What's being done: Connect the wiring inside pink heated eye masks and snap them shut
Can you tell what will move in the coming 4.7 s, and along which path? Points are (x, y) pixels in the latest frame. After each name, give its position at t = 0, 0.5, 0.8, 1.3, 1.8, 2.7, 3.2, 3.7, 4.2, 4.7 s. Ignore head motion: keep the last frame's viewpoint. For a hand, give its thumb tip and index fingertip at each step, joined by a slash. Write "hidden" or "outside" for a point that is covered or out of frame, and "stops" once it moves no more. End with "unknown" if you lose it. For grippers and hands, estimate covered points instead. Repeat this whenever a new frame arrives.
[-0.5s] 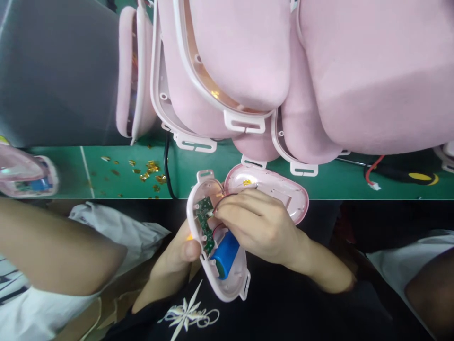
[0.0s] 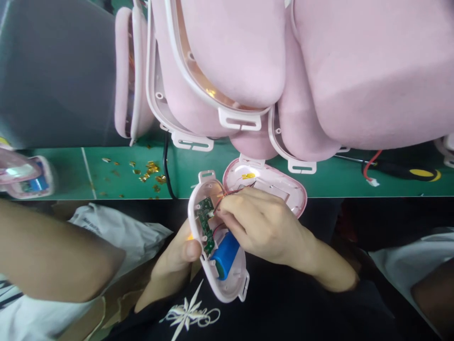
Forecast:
pale pink mask shell with circuit board and battery: hidden (225, 246) (215, 236) (221, 233) (231, 243) (239, 249) (239, 242) (246, 299) (276, 274) (264, 208)
pink padded mask cover: (265, 187) (265, 187) (265, 187) (263, 204) (260, 226) (263, 230) (253, 242) outside (293, 324) (276, 238)
right hand: (227, 208)/(222, 220) (230, 214)/(220, 219) (246, 193)/(228, 190) unknown

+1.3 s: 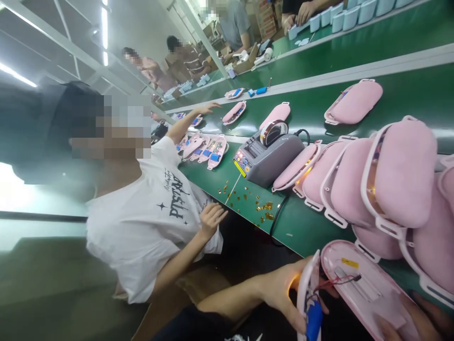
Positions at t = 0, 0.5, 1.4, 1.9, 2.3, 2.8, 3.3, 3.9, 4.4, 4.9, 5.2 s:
pale pink mask shell with circuit board and battery: (309, 298) (322, 318) (346, 330) (336, 322) outside outside (388, 306) outside outside (357, 293) (362, 298)
pink padded mask cover: (388, 297) (410, 334) (402, 339) outside outside hidden outside hidden outside outside outside
left hand: outside/(334, 279) (306, 325)/(333, 278) outside/(351, 288) outside/(355, 302) outside outside/(383, 332) outside/(384, 302) (387, 333)/(396, 310) outside (317, 278)/(321, 268) (363, 321)/(374, 302)

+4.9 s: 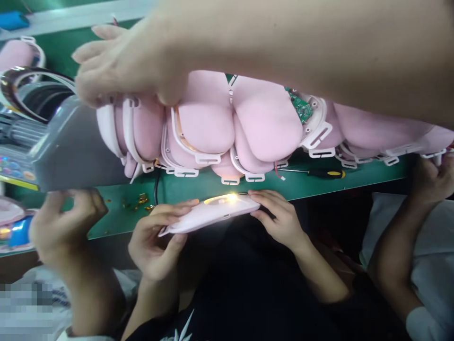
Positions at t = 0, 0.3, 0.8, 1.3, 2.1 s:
pale pink mask shell with circuit board and battery: (213, 212) (223, 211) (210, 208) (217, 208) (212, 204)
pink padded mask cover: (216, 223) (214, 222) (209, 220) (208, 219) (207, 217)
left hand: (180, 229)/(180, 219) (227, 225)/(227, 208) (205, 221)/(207, 207) (201, 214)/(203, 207) (198, 218)/(199, 205)
right hand: (251, 206)/(246, 193) (230, 219)/(224, 210) (214, 217)/(211, 206) (210, 208)/(211, 200) (207, 216)/(210, 202)

